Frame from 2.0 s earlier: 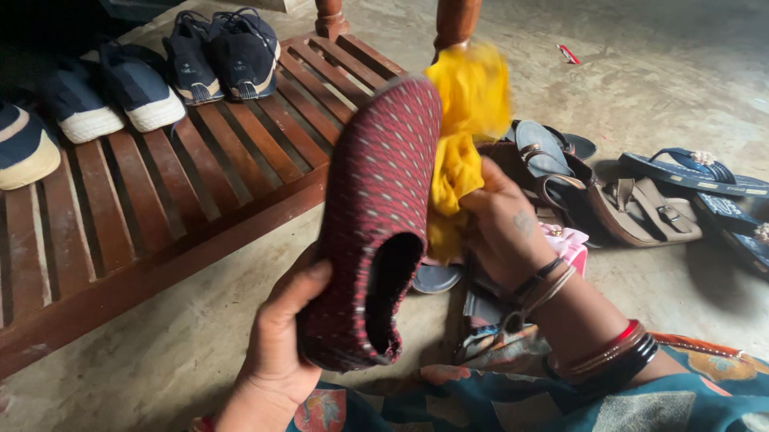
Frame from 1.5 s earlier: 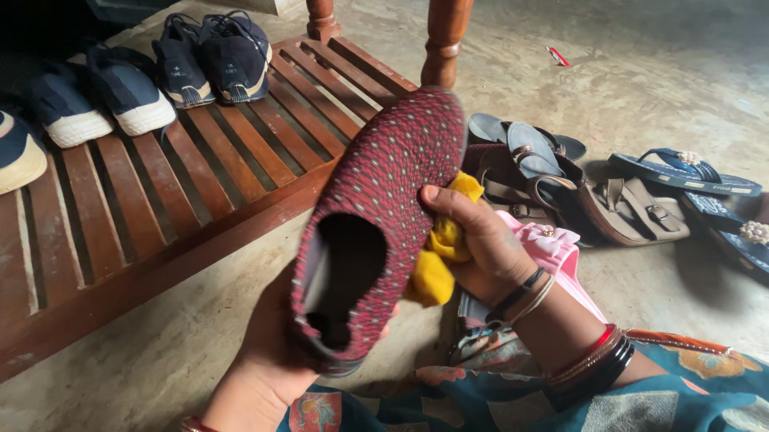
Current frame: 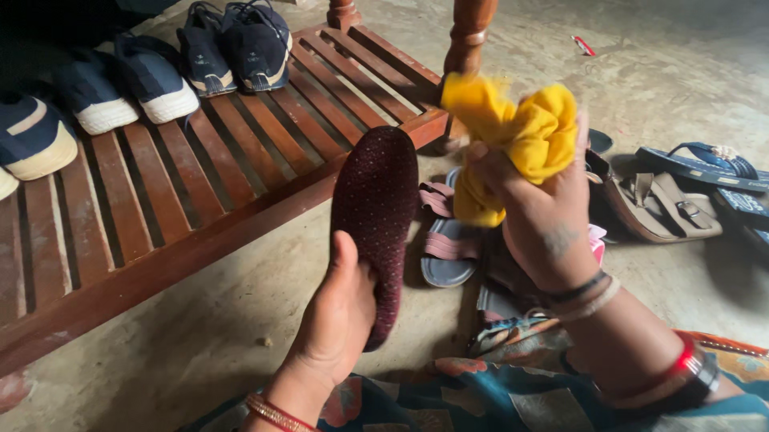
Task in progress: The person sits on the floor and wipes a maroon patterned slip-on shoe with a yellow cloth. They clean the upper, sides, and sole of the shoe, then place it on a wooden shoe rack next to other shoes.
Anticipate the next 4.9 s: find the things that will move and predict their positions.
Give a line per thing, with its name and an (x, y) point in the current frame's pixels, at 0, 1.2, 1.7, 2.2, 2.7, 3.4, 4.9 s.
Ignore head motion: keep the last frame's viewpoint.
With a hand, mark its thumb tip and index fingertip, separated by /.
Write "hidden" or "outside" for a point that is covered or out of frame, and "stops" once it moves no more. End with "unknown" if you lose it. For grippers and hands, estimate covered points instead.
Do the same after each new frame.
maroon patterned slip-on shoe: (376, 228) (376, 253) (352, 233) (361, 255) (411, 257) (399, 267) (327, 232)
yellow cloth: (514, 144) (365, 229) (326, 255) (369, 208) (465, 157) (409, 208) (328, 284)
left hand: (342, 241)/(387, 222) (283, 252)/(374, 235) (266, 245)/(344, 220) (301, 257)/(376, 252) (345, 265)/(444, 252) (336, 259)/(407, 239) (236, 255)/(340, 240)
right hand: (484, 160)/(522, 120) (417, 242)/(399, 191) (353, 343)/(341, 258) (371, 310)/(367, 241) (470, 188)/(487, 118) (396, 259)/(389, 196) (351, 325)/(341, 266)

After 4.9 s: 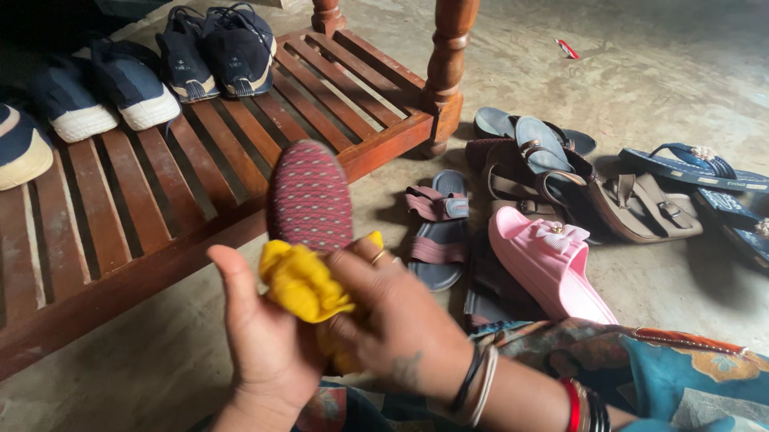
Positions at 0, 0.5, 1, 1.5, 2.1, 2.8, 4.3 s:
maroon patterned slip-on shoe: (310, 234) (358, 253) (384, 249) (352, 246) (265, 238) (291, 210) (150, 241)
yellow cloth: (310, 288) (366, 236) (449, 173) (372, 231) (309, 298) (336, 297) (154, 164)
left hand: (215, 259)/(324, 242) (270, 256)/(388, 236) (307, 285)/(406, 243) (275, 265)/(380, 233) (173, 245)/(253, 261) (192, 239)/(309, 193) (21, 293)/(155, 185)
right hand: (333, 330)/(323, 269) (382, 239)/(374, 202) (437, 176)/(452, 123) (389, 251)/(381, 196) (342, 323)/(326, 282) (337, 323)/(339, 272) (203, 195)/(128, 118)

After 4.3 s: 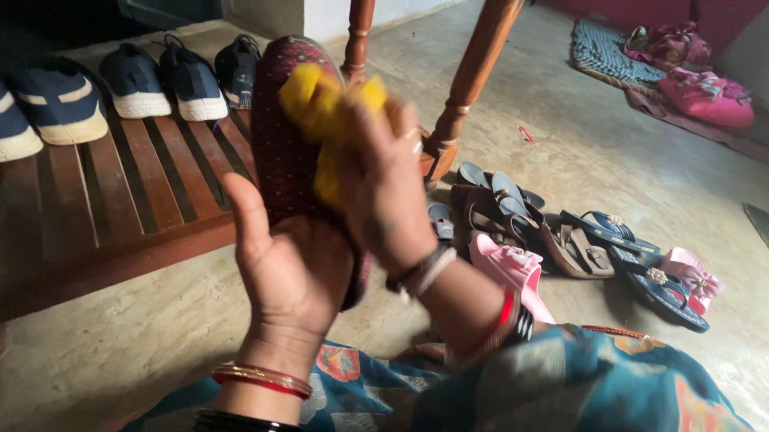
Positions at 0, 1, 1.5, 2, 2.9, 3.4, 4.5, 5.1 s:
maroon patterned slip-on shoe: (300, 170) (278, 159) (295, 167) (321, 159) (420, 169) (343, 239) (364, 250) (345, 243)
yellow cloth: (330, 120) (330, 227) (323, 138) (354, 94) (470, 142) (443, 173) (407, 203) (404, 190)
left hand: (226, 182)/(305, 138) (186, 176)/(287, 138) (205, 179)/(324, 148) (243, 172)/(347, 135) (389, 154)/(419, 140) (392, 254)/(383, 264) (401, 249)/(401, 237) (384, 241)/(377, 236)
right hand: (346, 146)/(334, 90) (346, 260)/(330, 209) (339, 176)/(331, 125) (372, 128)/(372, 81) (477, 183)/(470, 116) (449, 206)/(436, 161) (416, 239)/(404, 198) (413, 232)/(405, 197)

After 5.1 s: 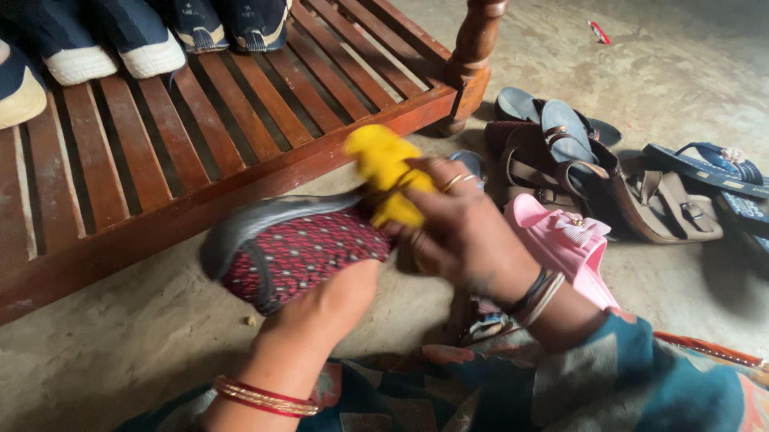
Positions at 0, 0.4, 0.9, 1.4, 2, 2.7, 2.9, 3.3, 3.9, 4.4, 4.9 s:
maroon patterned slip-on shoe: (324, 242) (334, 244) (337, 246) (334, 253) (345, 241) (355, 240) (376, 229) (353, 239) (351, 234) (339, 238) (363, 220)
yellow cloth: (390, 178) (324, 221) (341, 203) (402, 171) (430, 146) (439, 152) (330, 234) (441, 150) (447, 134) (410, 136) (340, 244)
left hand: (375, 238)/(369, 227) (405, 244)/(401, 207) (422, 257)/(414, 246) (383, 249)/(381, 228) (389, 244)/(397, 221) (390, 251)/(404, 221) (401, 257)/(399, 217) (400, 254)/(421, 239) (400, 243)/(410, 233) (386, 238)/(400, 215) (398, 278)/(400, 224)
right hand: (406, 237)/(390, 190) (343, 321)/(297, 269) (356, 297)/(301, 226) (378, 245)/(356, 212) (400, 216)/(382, 195) (410, 220)/(386, 197) (342, 343)/(292, 308) (404, 209)/(373, 178) (428, 189)/(403, 135) (412, 207)/(376, 166) (331, 359)/(275, 311)

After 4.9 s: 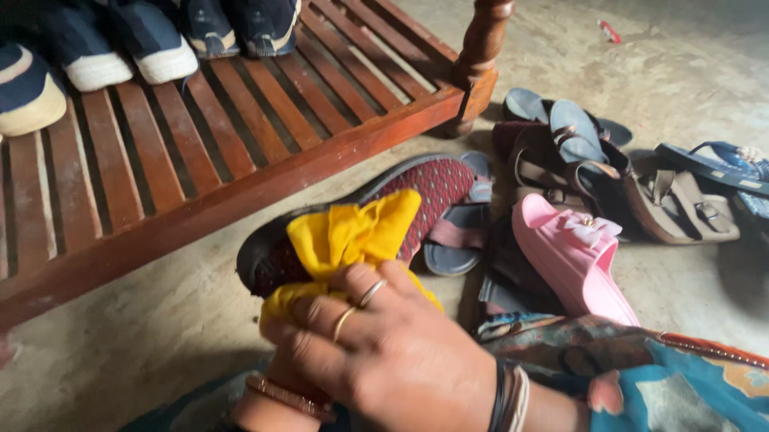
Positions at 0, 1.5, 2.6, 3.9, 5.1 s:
maroon patterned slip-on shoe: (367, 228) (345, 167) (371, 178) (400, 190) (347, 167)
yellow cloth: (342, 252) (379, 183) (423, 175) (449, 147) (353, 215)
left hand: (402, 284)/(403, 231) (269, 186)/(371, 172) (290, 187)/(401, 142) (336, 208)/(427, 161) (243, 183)/(374, 165)
right hand: (334, 365)/(278, 317) (365, 303)/(341, 199) (411, 224)/(415, 135) (439, 195)/(444, 97) (398, 278)/(356, 196)

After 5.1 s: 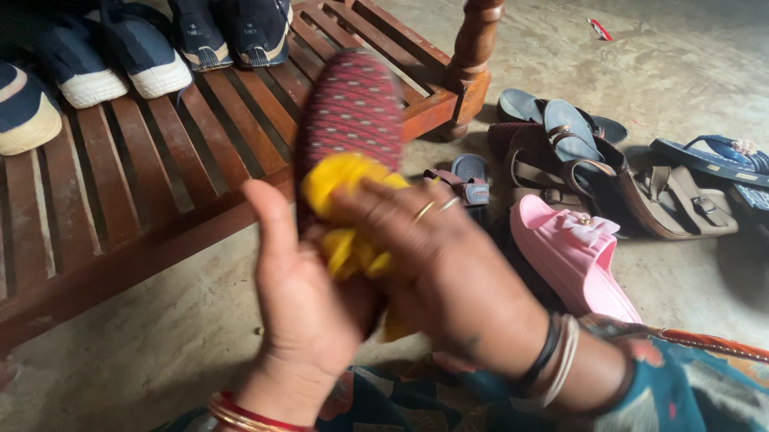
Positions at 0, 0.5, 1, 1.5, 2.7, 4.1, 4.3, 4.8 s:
maroon patterned slip-on shoe: (346, 168) (342, 185) (394, 215) (383, 213) (375, 202) (325, 163) (384, 175) (381, 160)
yellow cloth: (354, 216) (352, 227) (433, 164) (423, 168) (381, 192) (398, 283) (416, 283) (439, 252)
left hand: (244, 187)/(374, 165) (241, 191)/(365, 190) (308, 199)/(424, 161) (294, 198)/(425, 183) (269, 195)/(399, 171) (188, 168)/(318, 126) (317, 156)/(386, 150) (402, 259)/(385, 233)
right hand: (401, 278)/(356, 197) (375, 298)/(315, 230) (427, 212)/(390, 147) (443, 216)/(410, 152) (404, 242)/(373, 192) (368, 253)/(358, 204) (387, 244)/(378, 222) (408, 203)/(399, 186)

